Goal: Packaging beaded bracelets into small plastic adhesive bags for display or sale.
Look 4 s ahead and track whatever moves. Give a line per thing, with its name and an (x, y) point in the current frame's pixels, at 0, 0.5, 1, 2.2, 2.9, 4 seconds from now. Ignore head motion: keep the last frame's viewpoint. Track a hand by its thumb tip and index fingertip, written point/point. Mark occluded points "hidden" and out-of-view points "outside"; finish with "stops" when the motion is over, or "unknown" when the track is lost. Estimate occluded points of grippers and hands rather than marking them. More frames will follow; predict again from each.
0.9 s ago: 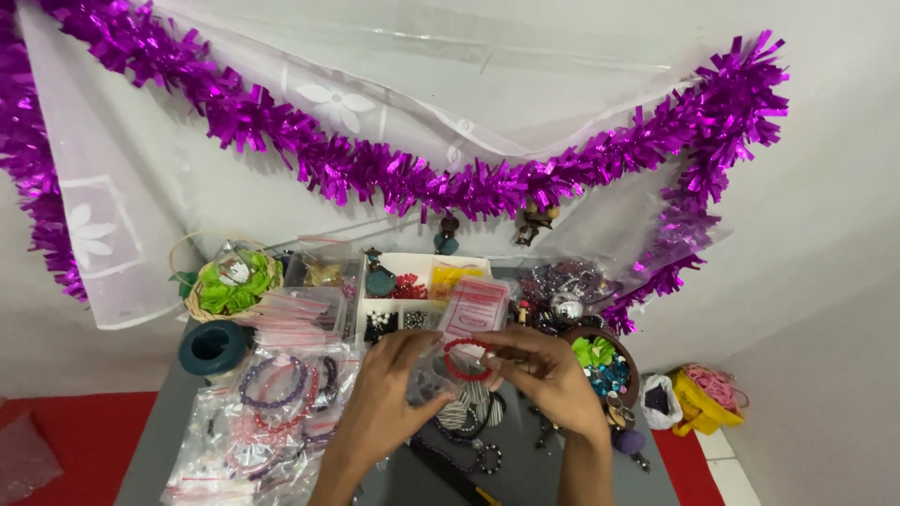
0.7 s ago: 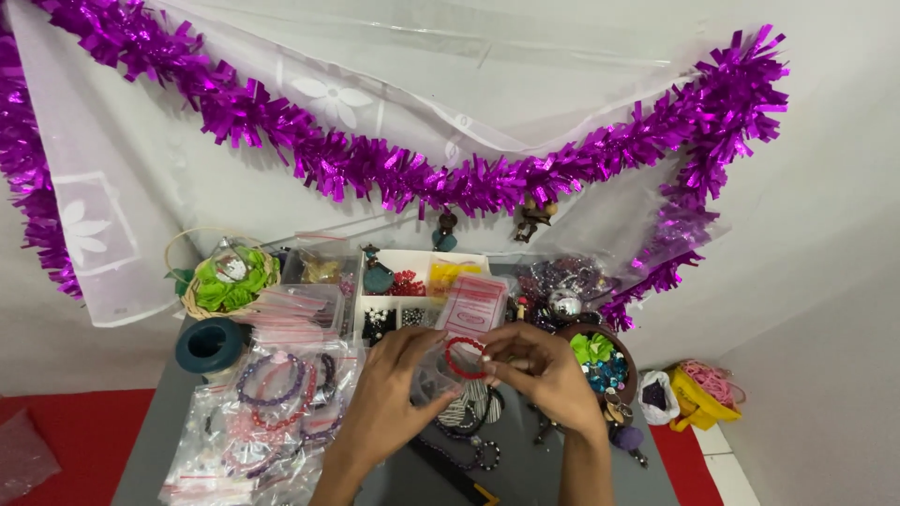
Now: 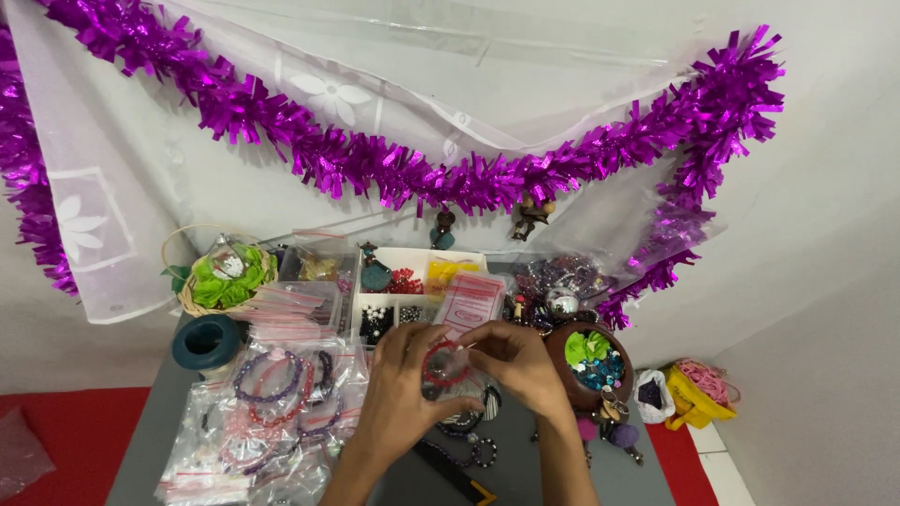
red beaded bracelet: (447, 365) (458, 391) (444, 383) (467, 366) (450, 371) hidden
small clear plastic bag: (447, 377) (448, 415) (446, 393) (455, 366) (447, 375) (441, 368)
left hand: (481, 406)/(446, 329) (450, 385)/(463, 375) (443, 361)/(459, 353) (435, 352)/(426, 324) (442, 355)/(437, 351) (452, 360)/(447, 354)
right hand: (461, 356)/(457, 345) (472, 354)/(461, 351) (476, 352)/(470, 343) (492, 333)/(493, 329) (451, 360)/(451, 345) (455, 360)/(456, 355)

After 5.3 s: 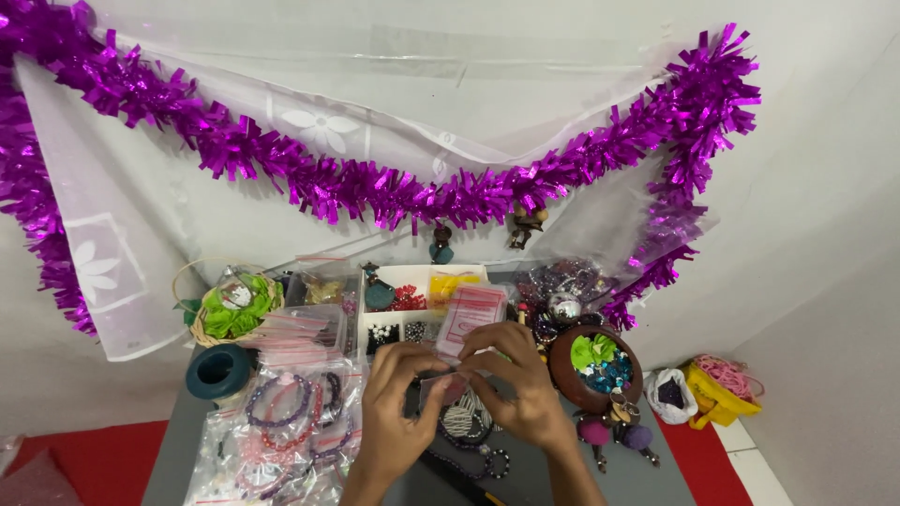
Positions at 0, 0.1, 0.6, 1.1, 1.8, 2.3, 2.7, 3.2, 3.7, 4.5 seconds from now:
red beaded bracelet: hidden hidden hidden hidden hidden hidden (453, 399) (286, 415) (281, 410) (271, 412)
small clear plastic bag: (446, 388) (446, 389) (445, 393) (446, 396) (451, 395) (450, 397) (454, 395) (296, 405) (289, 409) (276, 406)
left hand: (450, 377)/(446, 365) (453, 378)/(446, 370) (441, 376)/(439, 373) (440, 380)/(438, 375) (439, 382)/(438, 378) (447, 389)/(442, 385) (444, 407)/(441, 373) (267, 402)/(275, 397) (262, 400)/(245, 405) (370, 387)/(355, 397)
right hand: (460, 373)/(461, 371) (459, 374)/(459, 370) (459, 376)/(458, 369) (473, 379)/(470, 367) (478, 381)/(478, 379) (464, 384)/(468, 383) (492, 365)/(483, 363) (489, 352)/(484, 338) (486, 344)/(484, 337) (481, 349)/(478, 353)

